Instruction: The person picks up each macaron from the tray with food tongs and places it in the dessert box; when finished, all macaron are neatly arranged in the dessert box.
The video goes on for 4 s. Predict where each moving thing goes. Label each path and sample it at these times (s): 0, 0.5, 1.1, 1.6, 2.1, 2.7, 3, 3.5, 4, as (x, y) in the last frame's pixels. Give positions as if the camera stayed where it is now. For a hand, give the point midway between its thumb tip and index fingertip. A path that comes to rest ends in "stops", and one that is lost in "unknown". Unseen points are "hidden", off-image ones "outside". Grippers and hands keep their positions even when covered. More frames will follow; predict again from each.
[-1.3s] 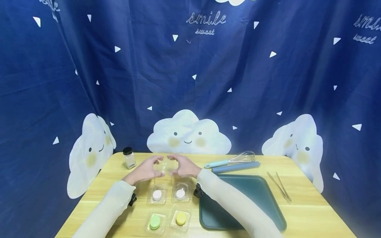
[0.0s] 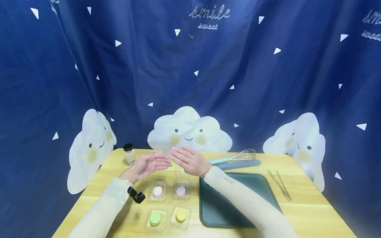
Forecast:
clear plastic dessert box lid: (167, 158) (168, 152) (170, 178) (163, 199) (158, 213) stops
left hand: (163, 156) (164, 151) (163, 175) (160, 198) (156, 214) (155, 218) stops
right hand: (173, 157) (171, 156) (174, 175) (166, 202) (162, 217) (160, 219) (160, 215) stops

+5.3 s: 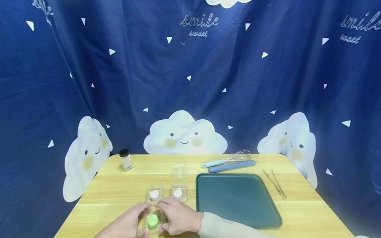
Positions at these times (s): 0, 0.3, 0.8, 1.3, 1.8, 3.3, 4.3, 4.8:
clear plastic dessert box lid: (179, 173) (179, 173) (179, 173) (179, 173) (179, 173) (180, 168) (175, 150) (173, 150)
left hand: (149, 220) (145, 213) (143, 172) (149, 151) (164, 158) (174, 170) (172, 151) (169, 151)
right hand: (155, 219) (154, 212) (165, 174) (181, 148) (186, 156) (181, 169) (180, 150) (177, 152)

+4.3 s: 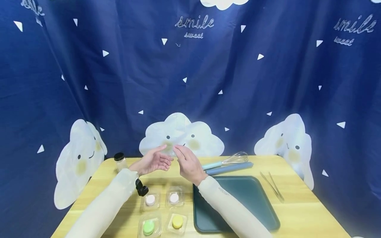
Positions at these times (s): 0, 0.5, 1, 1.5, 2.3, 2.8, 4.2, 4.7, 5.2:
clear plastic dessert box lid: (171, 153) (169, 153) (173, 150) (174, 159) (175, 190) (177, 210) (175, 218) stops
left hand: (168, 154) (165, 154) (166, 151) (169, 159) (171, 188) (171, 210) (173, 221) (171, 225) (171, 225)
right hand: (176, 153) (173, 155) (173, 152) (177, 157) (178, 189) (177, 211) (178, 220) stops

